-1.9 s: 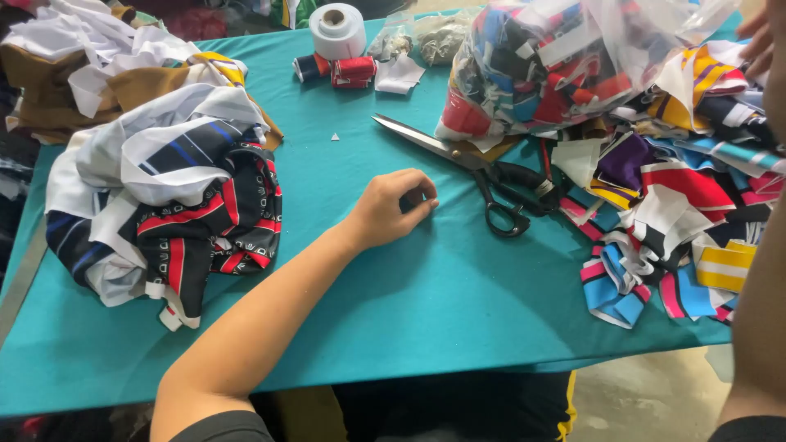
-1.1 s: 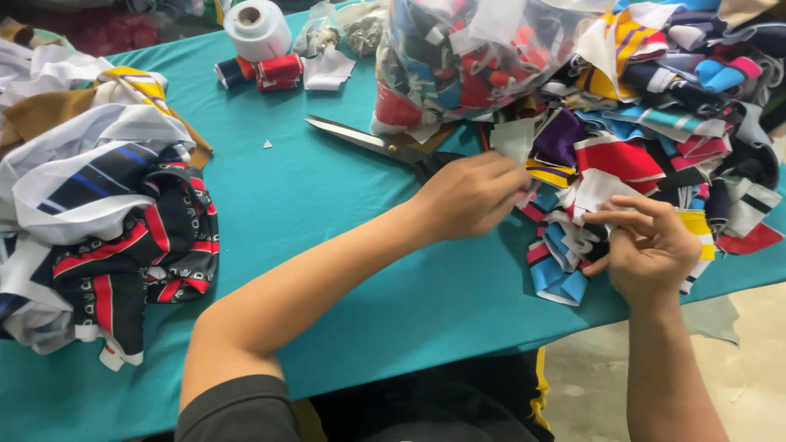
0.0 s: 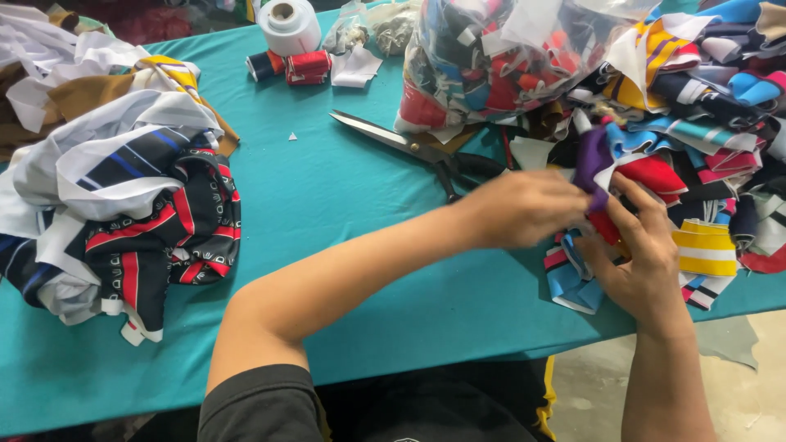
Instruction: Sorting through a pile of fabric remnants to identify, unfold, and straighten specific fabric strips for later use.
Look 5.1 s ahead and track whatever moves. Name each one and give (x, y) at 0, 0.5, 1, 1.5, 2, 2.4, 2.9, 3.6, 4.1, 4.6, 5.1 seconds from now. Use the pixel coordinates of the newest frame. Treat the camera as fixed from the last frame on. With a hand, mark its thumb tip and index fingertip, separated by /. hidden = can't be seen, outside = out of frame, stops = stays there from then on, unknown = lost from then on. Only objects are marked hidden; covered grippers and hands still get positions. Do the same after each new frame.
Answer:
purple and white fabric strip: (593, 166) (542, 237) (397, 260) (333, 212) (355, 223) (357, 222) (350, 223) (373, 221) (366, 228) (396, 183) (384, 223)
left hand: (572, 218)/(596, 206) (518, 241)/(520, 235) (370, 233)/(363, 242) (293, 174)/(291, 211) (351, 201)/(346, 220) (353, 202)/(349, 220) (344, 197)/(344, 220) (364, 221)/(369, 208) (326, 191)/(335, 195) (342, 206)/(341, 172) (374, 221)/(347, 165)
right hand: (582, 236)/(604, 188) (575, 236)/(585, 202) (531, 261)/(543, 199) (417, 214)/(388, 192) (399, 207)/(369, 194) (410, 201)/(426, 233) (363, 226)/(354, 194) (380, 198)/(369, 189) (382, 253)/(366, 223) (432, 170)/(417, 159) (401, 235)/(364, 182)

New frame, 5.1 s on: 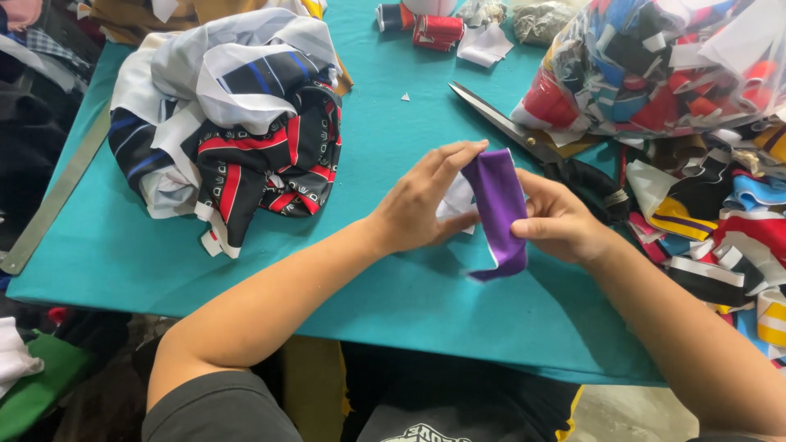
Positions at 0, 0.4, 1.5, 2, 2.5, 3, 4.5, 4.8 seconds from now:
purple and white fabric strip: (496, 211) (476, 211) (464, 208) (467, 213) (448, 181) (452, 178) (488, 215) (470, 196)
left hand: (484, 206)/(481, 144) (430, 150)/(445, 142) (433, 150)/(435, 192) (449, 165)/(463, 218) (392, 135)/(407, 180) (375, 137)/(391, 157) (460, 208)/(493, 188) (432, 167)/(464, 166)
right hand: (510, 227)/(484, 165) (506, 248)/(480, 223) (468, 222)/(462, 211) (458, 219)/(465, 228) (488, 210)/(500, 224) (489, 206)/(502, 220) (486, 202)/(483, 200) (477, 219)/(472, 201)

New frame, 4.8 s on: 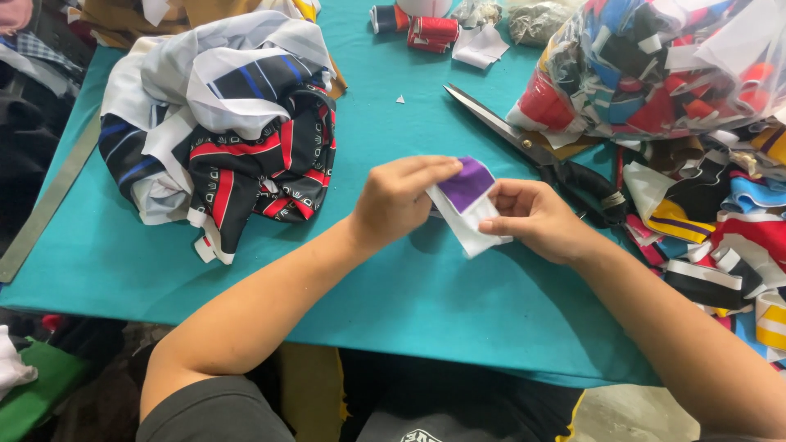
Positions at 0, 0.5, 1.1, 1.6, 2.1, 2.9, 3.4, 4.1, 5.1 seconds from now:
purple and white fabric strip: (467, 200) (474, 204) (464, 178) (458, 175) (459, 178) (456, 176) (468, 183) (465, 181) (462, 208)
left hand: (428, 171)/(461, 170) (463, 214)/(471, 198) (448, 176)/(444, 157) (413, 130)/(414, 136) (431, 162)/(419, 148) (425, 172)/(425, 167) (471, 199)/(470, 201) (468, 202)/(466, 201) (456, 181)/(466, 184)
right hand: (474, 223)/(469, 205) (488, 197)/(479, 201) (515, 170)/(509, 169) (521, 164)/(524, 160) (512, 170)/(512, 166) (499, 181)/(496, 177) (479, 197)/(477, 194) (481, 204)/(488, 164) (466, 221)/(475, 220)

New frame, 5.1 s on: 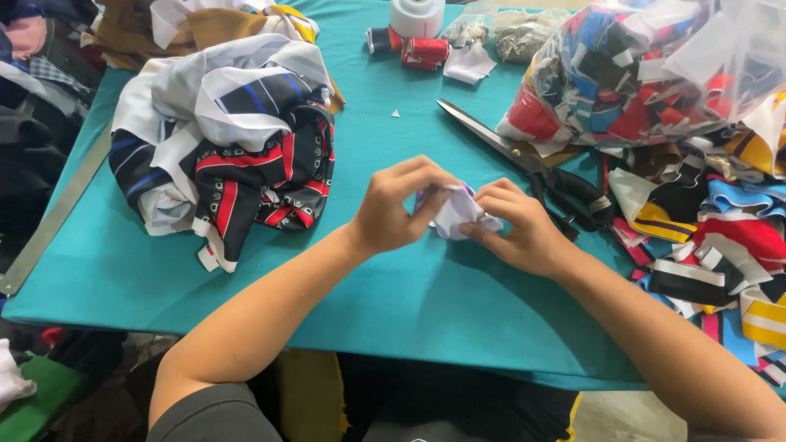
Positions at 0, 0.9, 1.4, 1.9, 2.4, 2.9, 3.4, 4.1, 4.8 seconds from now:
purple and white fabric strip: (457, 211) (432, 166) (437, 148) (437, 145) (465, 143) (460, 165) (448, 179) (415, 190) (439, 190)
left hand: (450, 185)/(459, 187) (340, 99)/(345, 107) (332, 99)/(339, 104) (335, 108)/(341, 114) (360, 126)/(364, 135) (374, 148)/(369, 159) (402, 166)/(400, 169) (397, 166)/(393, 173) (394, 177)/(401, 176)
right hand: (462, 225)/(469, 224) (516, 215)/(516, 228) (534, 171)/(539, 188) (531, 169)/(529, 150) (576, 129)/(568, 129) (560, 143)/(556, 142) (500, 150)/(503, 142) (414, 170)/(402, 164) (452, 196)/(448, 188)

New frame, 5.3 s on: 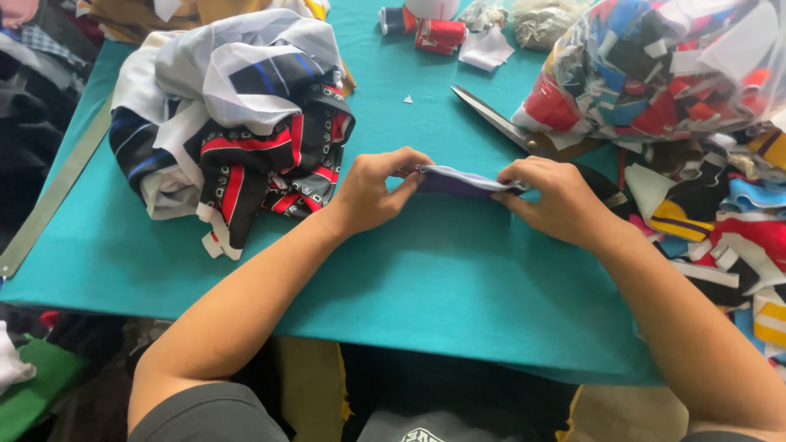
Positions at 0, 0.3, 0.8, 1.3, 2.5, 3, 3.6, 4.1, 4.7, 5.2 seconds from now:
purple and white fabric strip: (467, 183) (483, 185) (488, 202) (476, 206) (474, 202) (480, 208) (463, 219) stops
left hand: (419, 173)/(432, 167) (424, 186)/(429, 164) (442, 213)/(460, 183) (447, 226)/(455, 226) (451, 223)/(451, 224) (444, 212)/(438, 203) (445, 202)/(433, 203) (444, 230)/(458, 189) (444, 217)/(451, 211) (445, 219)/(436, 221)
right hand: (503, 194)/(502, 183) (516, 176)/(518, 163) (525, 180)/(523, 173) (497, 189)/(497, 175) (518, 175)/(511, 170) (517, 179)/(517, 172) (476, 195)/(474, 189) (474, 200)/(481, 185) (471, 212)/(471, 204) (466, 218)/(459, 210)

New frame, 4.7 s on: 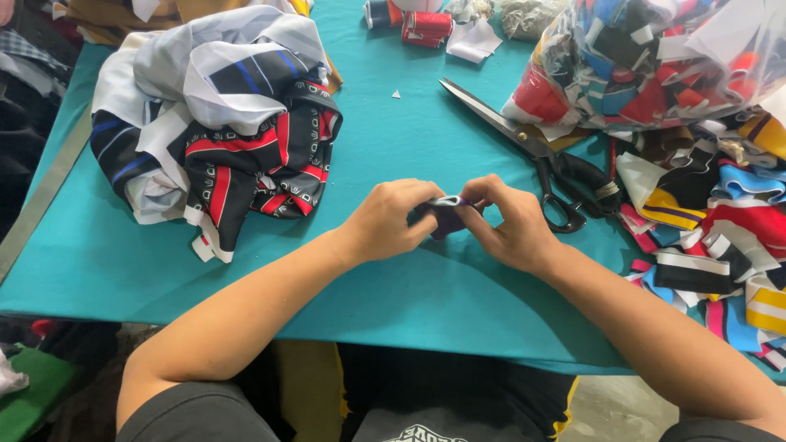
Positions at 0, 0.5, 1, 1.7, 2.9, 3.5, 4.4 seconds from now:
purple and white fabric strip: (447, 214) (450, 216) (447, 216) (449, 209) (449, 212) (452, 207) (452, 196)
left hand: (433, 212)/(440, 206) (434, 214)/(426, 216) (441, 215)/(432, 220) (440, 204)/(445, 208) (443, 217)/(438, 201) (443, 217)/(441, 206) (438, 203)/(445, 192)

